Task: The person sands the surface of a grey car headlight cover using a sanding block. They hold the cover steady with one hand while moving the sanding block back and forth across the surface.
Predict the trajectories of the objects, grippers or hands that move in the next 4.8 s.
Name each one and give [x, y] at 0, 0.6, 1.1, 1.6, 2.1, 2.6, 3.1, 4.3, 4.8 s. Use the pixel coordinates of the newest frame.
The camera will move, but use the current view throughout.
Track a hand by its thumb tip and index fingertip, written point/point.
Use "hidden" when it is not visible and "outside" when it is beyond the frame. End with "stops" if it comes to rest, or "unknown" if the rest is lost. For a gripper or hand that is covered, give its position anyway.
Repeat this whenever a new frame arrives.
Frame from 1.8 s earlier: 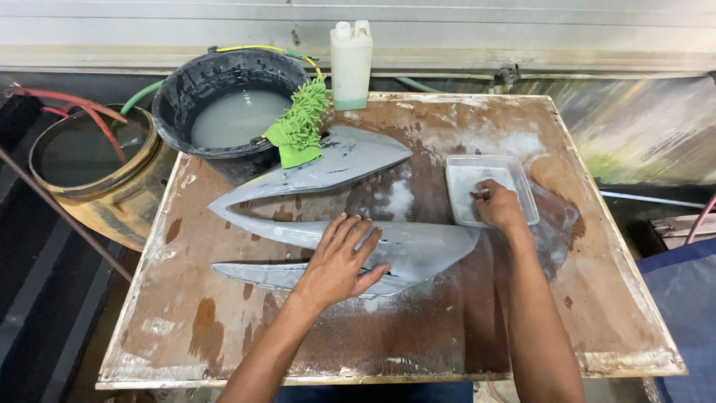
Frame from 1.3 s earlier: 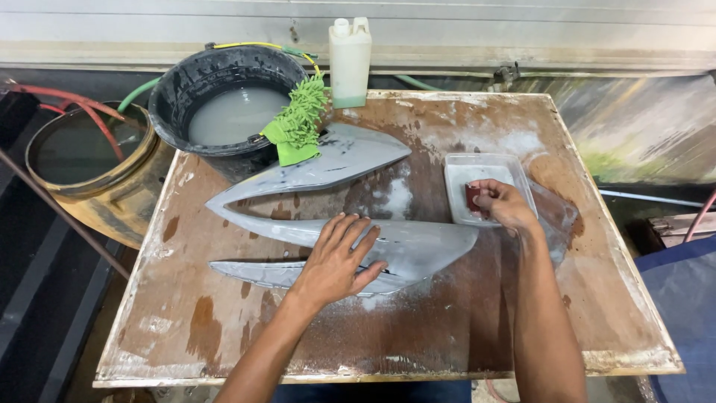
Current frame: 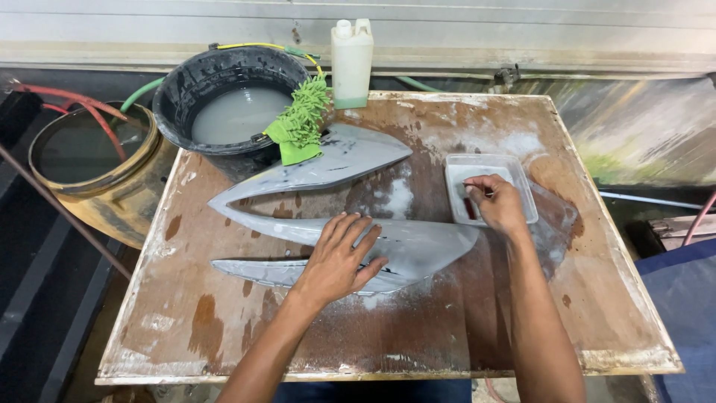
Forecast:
small reddish-brown sanding pad: [478, 190] [426, 232] [390, 236] hidden hidden hidden hidden hidden hidden
left hand: [385, 257]/[380, 227] [380, 282]/[365, 218] [377, 285]/[368, 223] [382, 275]/[363, 221] [375, 252]/[365, 222] [365, 240]/[358, 218] [364, 239]/[355, 212] [363, 237]/[360, 216] [362, 236]/[359, 217]
right hand: [470, 192]/[468, 183] [435, 240]/[423, 232] [389, 270]/[389, 237] [371, 272]/[386, 236] [373, 273]/[387, 237] [382, 276]/[395, 237] [389, 268]/[406, 233] [373, 272]/[390, 234] [391, 271]/[406, 236]

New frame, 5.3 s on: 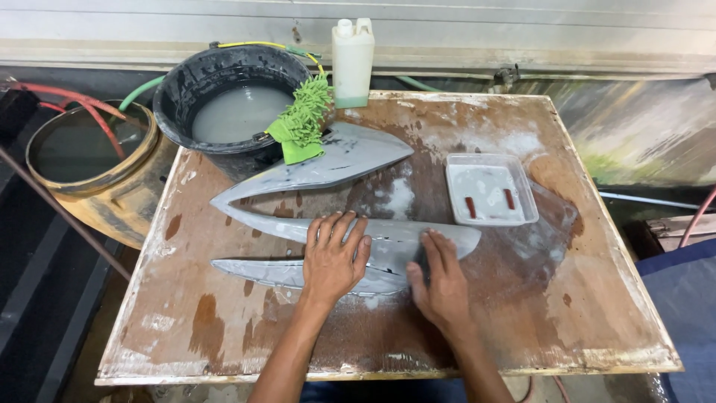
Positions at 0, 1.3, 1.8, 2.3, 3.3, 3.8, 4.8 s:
right hand: [411, 263]/[425, 235] [381, 267]/[397, 230] [402, 258]/[415, 232] [404, 262]/[420, 234] [404, 258]/[415, 231] [382, 258]/[394, 228] [383, 261]/[394, 230]

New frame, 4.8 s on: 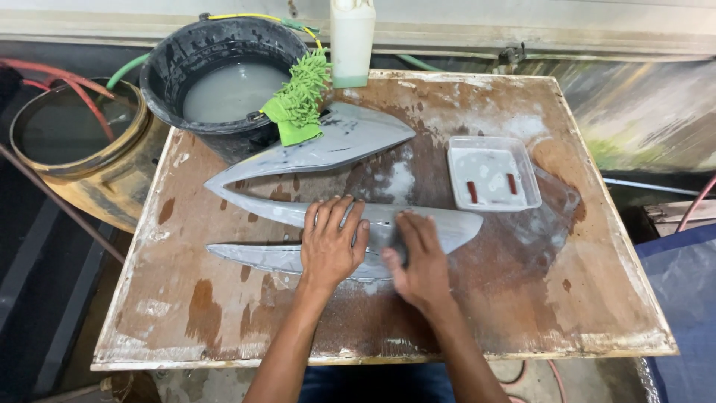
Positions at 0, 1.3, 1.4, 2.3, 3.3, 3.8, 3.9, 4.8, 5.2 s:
right hand: [382, 248]/[394, 216] [371, 249]/[385, 215] [383, 251]/[395, 218] [426, 244]/[436, 219] [395, 242]/[399, 215] [375, 251]/[381, 218] [397, 250]/[400, 221] [409, 239]/[403, 224] [437, 241]/[433, 226]

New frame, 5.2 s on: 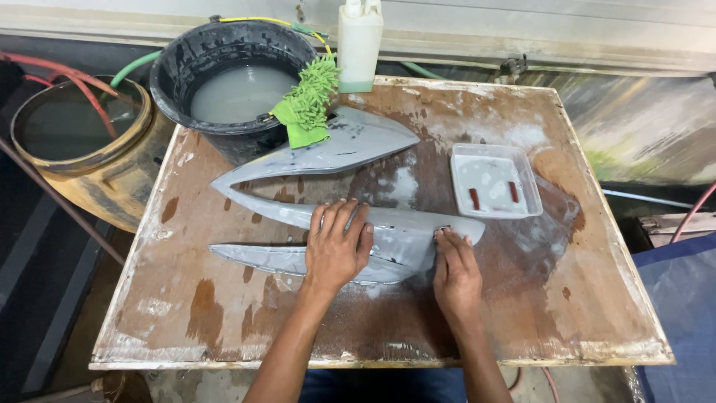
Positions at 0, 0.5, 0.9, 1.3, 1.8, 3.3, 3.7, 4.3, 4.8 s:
right hand: [440, 248]/[437, 233] [430, 247]/[423, 231] [423, 246]/[421, 226] [408, 248]/[402, 225] [432, 252]/[425, 227] [419, 253]/[404, 223] [399, 249]/[384, 216] [407, 255]/[397, 220] [422, 257]/[416, 224]

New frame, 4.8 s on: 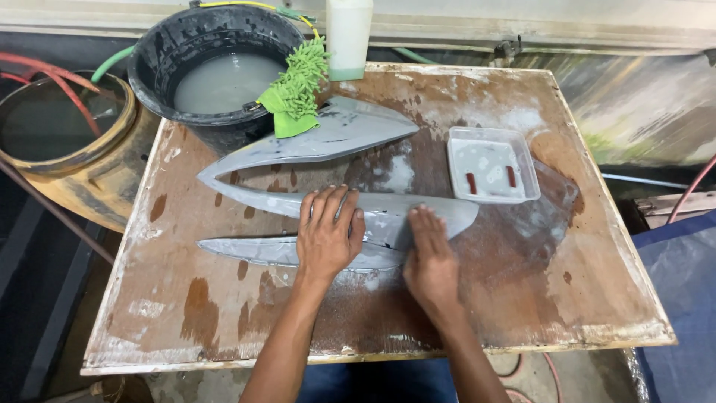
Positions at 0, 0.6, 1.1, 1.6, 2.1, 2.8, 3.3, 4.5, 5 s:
right hand: [418, 247]/[411, 213] [414, 248]/[407, 213] [417, 245]/[413, 207] [434, 245]/[425, 212] [443, 251]/[437, 213] [439, 251]/[437, 215] [441, 238]/[433, 213] [431, 238]/[422, 214] [440, 240]/[427, 216]

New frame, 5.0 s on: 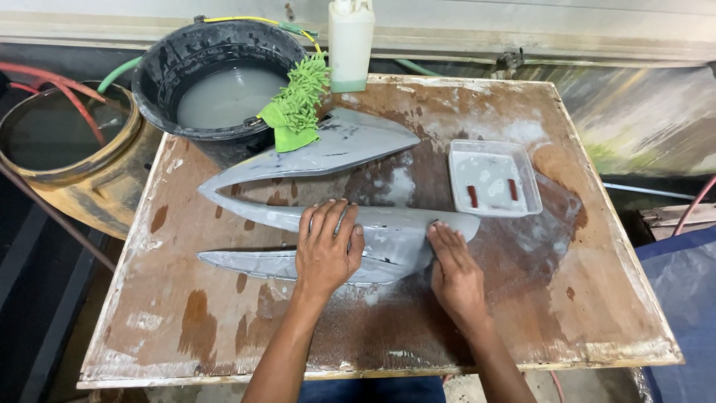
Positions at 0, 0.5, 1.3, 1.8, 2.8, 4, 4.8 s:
small reddish-brown sanding pad: [434, 224] [437, 224] [441, 225] [443, 222] [442, 217] [436, 218] [388, 211]
left hand: [358, 224]/[357, 204] [358, 224]/[358, 203] [364, 227]/[358, 203] [366, 274]/[359, 206] [381, 256]/[363, 204] [361, 223]/[361, 202] [357, 222]/[358, 203]
right hand: [442, 253]/[429, 229] [414, 247]/[400, 225] [442, 259]/[437, 229] [441, 260]/[439, 227] [434, 253]/[438, 221] [430, 254]/[430, 222] [397, 248]/[382, 214]

